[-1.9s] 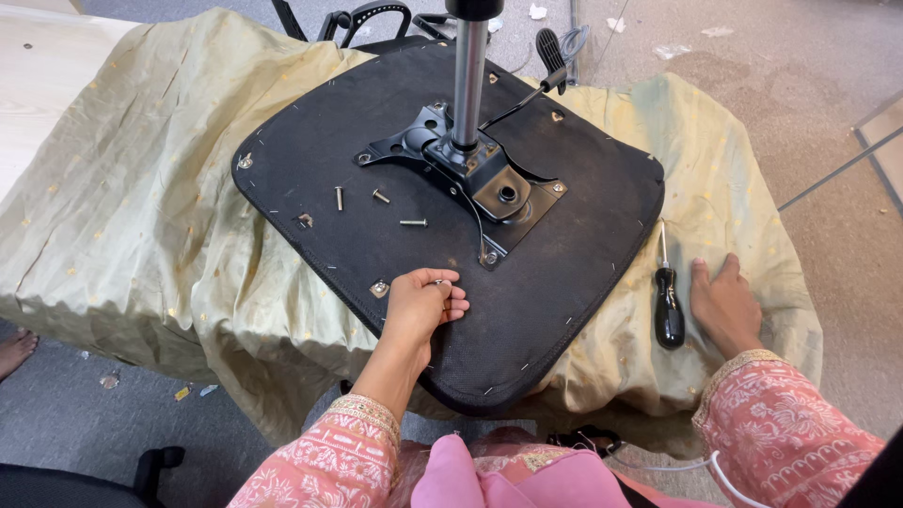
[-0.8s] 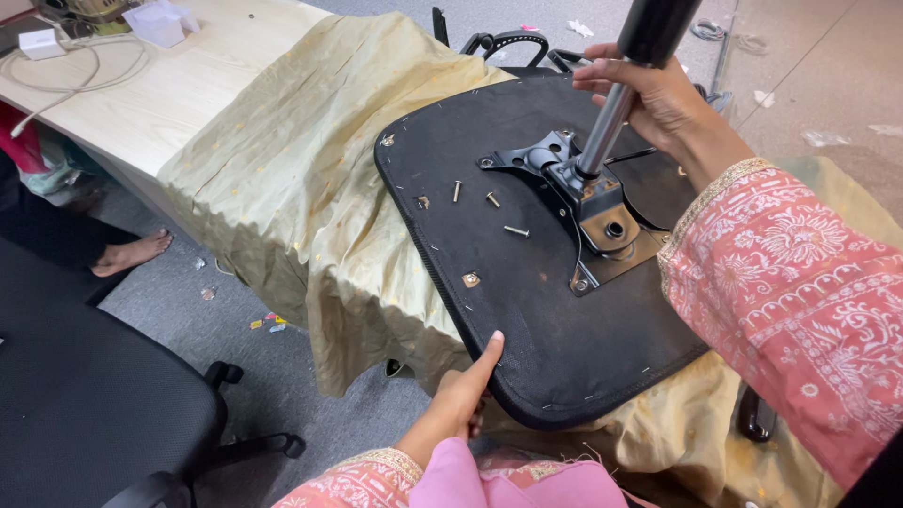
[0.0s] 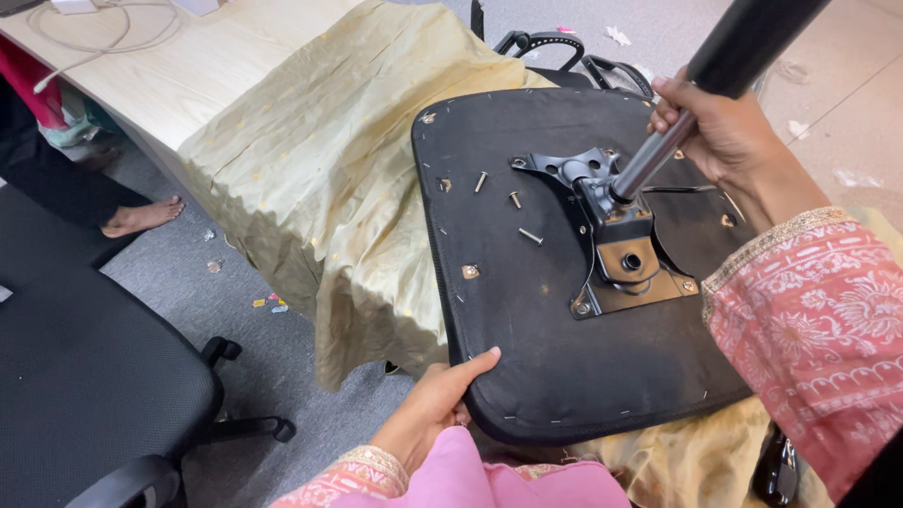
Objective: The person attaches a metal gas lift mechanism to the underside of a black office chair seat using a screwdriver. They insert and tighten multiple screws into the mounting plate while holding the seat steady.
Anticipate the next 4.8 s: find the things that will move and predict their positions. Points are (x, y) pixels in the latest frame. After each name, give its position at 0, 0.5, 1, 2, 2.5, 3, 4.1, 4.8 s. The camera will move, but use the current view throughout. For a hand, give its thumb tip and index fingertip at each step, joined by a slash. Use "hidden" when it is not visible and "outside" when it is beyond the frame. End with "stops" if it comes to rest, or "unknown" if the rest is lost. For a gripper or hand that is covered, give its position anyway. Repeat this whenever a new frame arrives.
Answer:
black office chair seat: (586, 261) (614, 251) (572, 254) (574, 246) (555, 244) (577, 257) (592, 255) (585, 250)
metal gas lift mechanism with lever: (618, 214) (625, 200) (588, 196) (567, 195) (567, 195) (586, 208) (584, 194) (574, 192)
left hand: (494, 352)/(489, 380) (461, 237)/(464, 254) (429, 168)/(413, 171) (377, 233)/(385, 241) (448, 263)/(422, 293) (542, 342)/(528, 396) (531, 346)/(526, 374) (527, 346)/(512, 383)
right hand: (657, 84)/(675, 88) (674, 53)/(695, 61) (645, 38)/(656, 57) (811, 205)/(832, 197) (720, 323)/(714, 334) (666, 77)/(661, 72) (660, 46)/(669, 39) (699, 124)/(707, 78)

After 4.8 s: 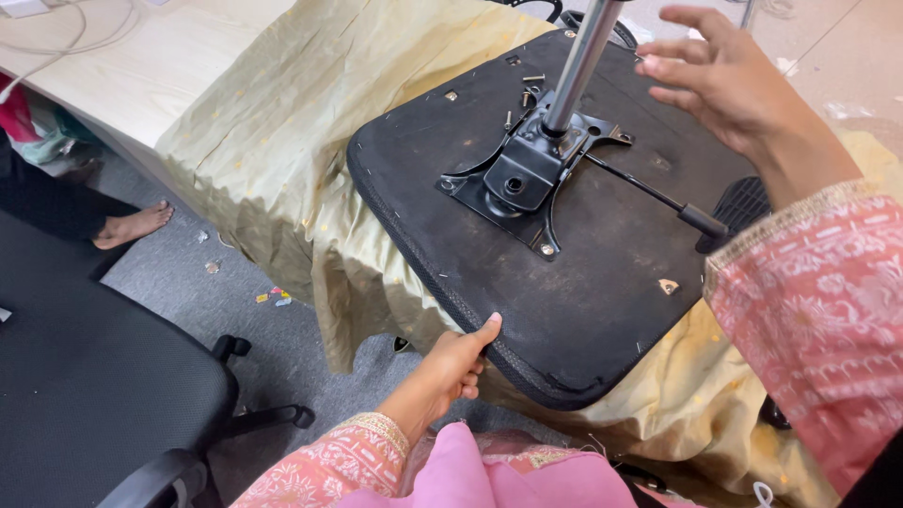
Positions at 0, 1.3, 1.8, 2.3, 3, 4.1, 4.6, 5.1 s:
left hand: (498, 314)/(485, 353) (483, 214)/(480, 220) (481, 209)/(475, 215) (457, 179)/(452, 166) (460, 175)/(449, 158) (472, 168)/(434, 176) (475, 164)/(433, 171) (477, 164)/(435, 168)
right hand: (655, 64)/(664, 13) (733, 216)/(720, 227) (736, 216)/(724, 224) (732, 213)/(720, 226) (736, 218)/(719, 228) (738, 243)/(716, 244) (737, 249)/(716, 249) (735, 256)/(716, 255)

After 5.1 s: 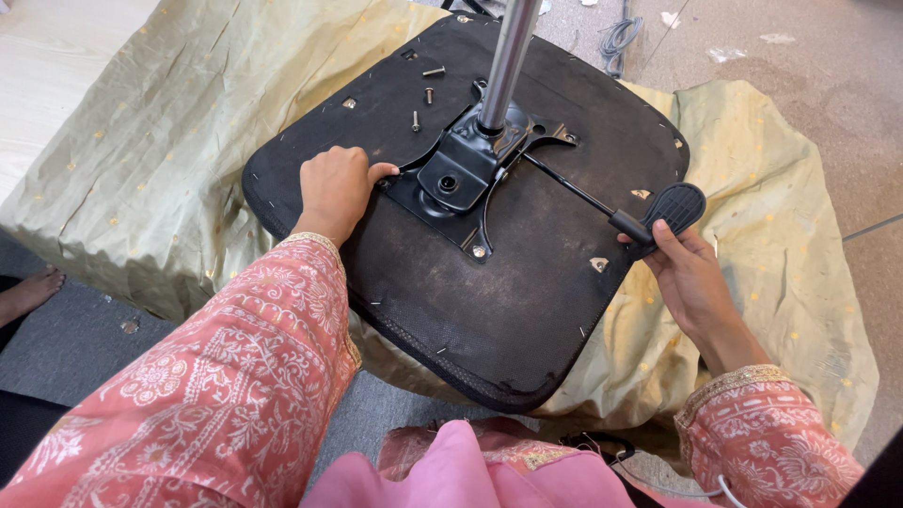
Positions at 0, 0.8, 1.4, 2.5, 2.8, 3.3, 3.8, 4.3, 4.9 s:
black-handled screwdriver: hidden hidden (716, 290) (716, 290) (713, 291) (712, 304) (700, 300) (699, 271) (698, 249)
left hand: (398, 170)/(354, 181) (368, 170)/(357, 168) (377, 172)/(371, 166) (385, 176)/(371, 168) (362, 169)/(358, 171) (348, 190)/(341, 182) (450, 255)/(452, 258) (551, 272)/(553, 266) (560, 314)/(574, 282)
right hand: (663, 222)/(645, 224) (663, 219)/(644, 223) (668, 214)/(643, 220) (662, 218)/(635, 226) (686, 282)/(709, 280) (707, 313)/(722, 301) (690, 312)/(714, 310) (678, 247)/(677, 260) (663, 231)/(674, 229)

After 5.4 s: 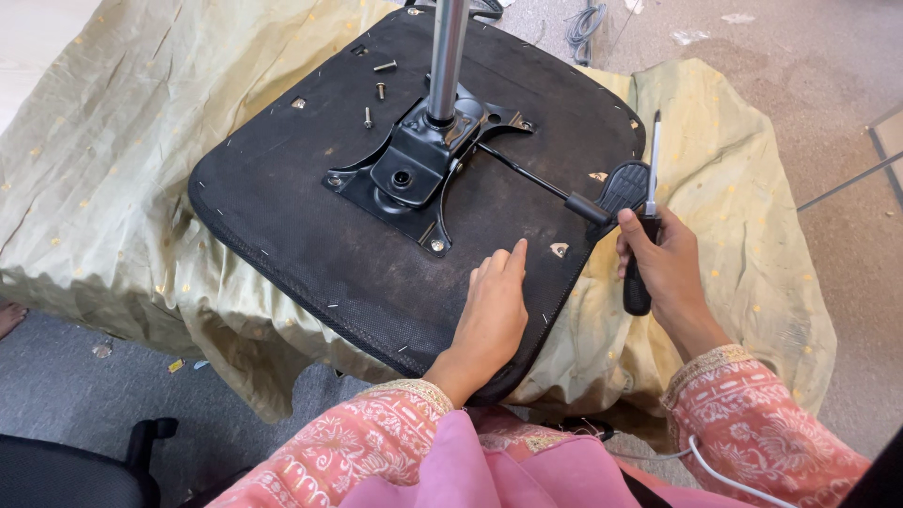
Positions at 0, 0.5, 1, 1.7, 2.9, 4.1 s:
black-handled screwdriver: (645, 237) (685, 251) (716, 241) (704, 218) (611, 232) (647, 226)
long silver screw: hidden (554, 242) (551, 232) (466, 217) (462, 248) (462, 248)
left hand: (521, 278)/(526, 240) (554, 222)/(558, 220) (555, 238)/(556, 230) (469, 220)/(464, 220) (372, 102)/(364, 83) (436, 167)/(430, 157)
right hand: (623, 211)/(627, 219) (682, 240)/(663, 235) (738, 276)/(736, 230) (722, 247)/(736, 225) (632, 254)/(638, 238) (678, 254)/(690, 223)

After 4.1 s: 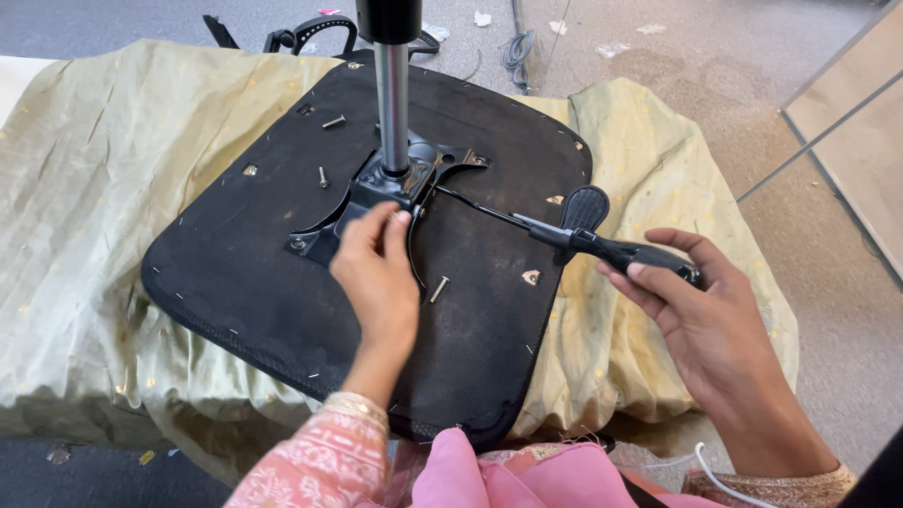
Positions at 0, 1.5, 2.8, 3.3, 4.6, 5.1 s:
black-handled screwdriver: (610, 251) (637, 235) (611, 197) (608, 199) (576, 198) (575, 200)
left hand: (400, 218)/(392, 208) (530, 276)/(537, 266) (538, 282)/(534, 269) stops
right hand: (641, 272)/(647, 240) (668, 236)/(686, 205) (606, 192)/(629, 151) (599, 196)/(626, 153) (575, 176)/(617, 131) (582, 173)/(561, 128)

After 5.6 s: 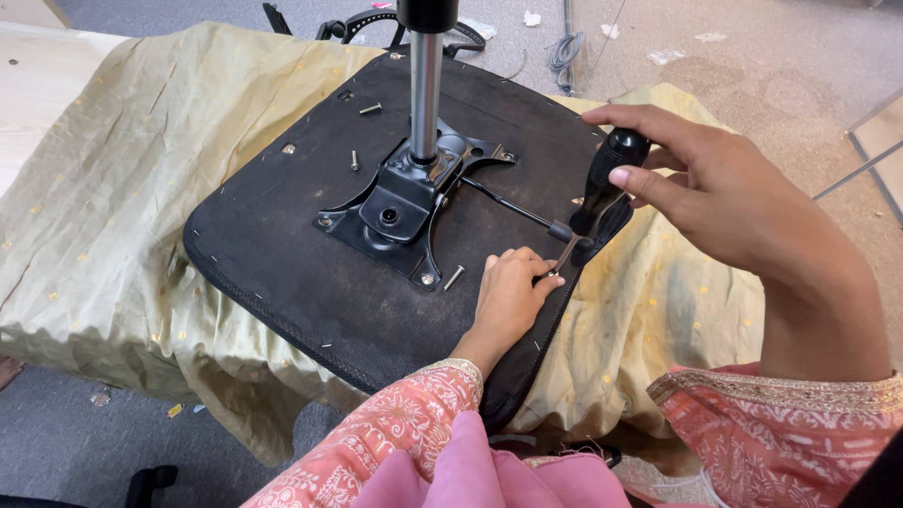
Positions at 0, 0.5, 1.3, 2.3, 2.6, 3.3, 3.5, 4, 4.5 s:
left hand: (561, 279)/(555, 263) (560, 276)/(556, 266) (559, 274)/(555, 262) (559, 275)/(556, 263) (560, 275)/(557, 262) (558, 275)/(556, 262) (557, 275)/(555, 263) (558, 276)/(555, 263) (550, 269)/(540, 227)
right hand: (616, 181)/(597, 119) (603, 174)/(598, 106) (596, 169)/(624, 125) (605, 182)/(596, 119) (588, 163)/(631, 139) (603, 186)/(598, 126) (580, 169)/(616, 126) (603, 168)/(599, 124) (576, 174)/(603, 131)

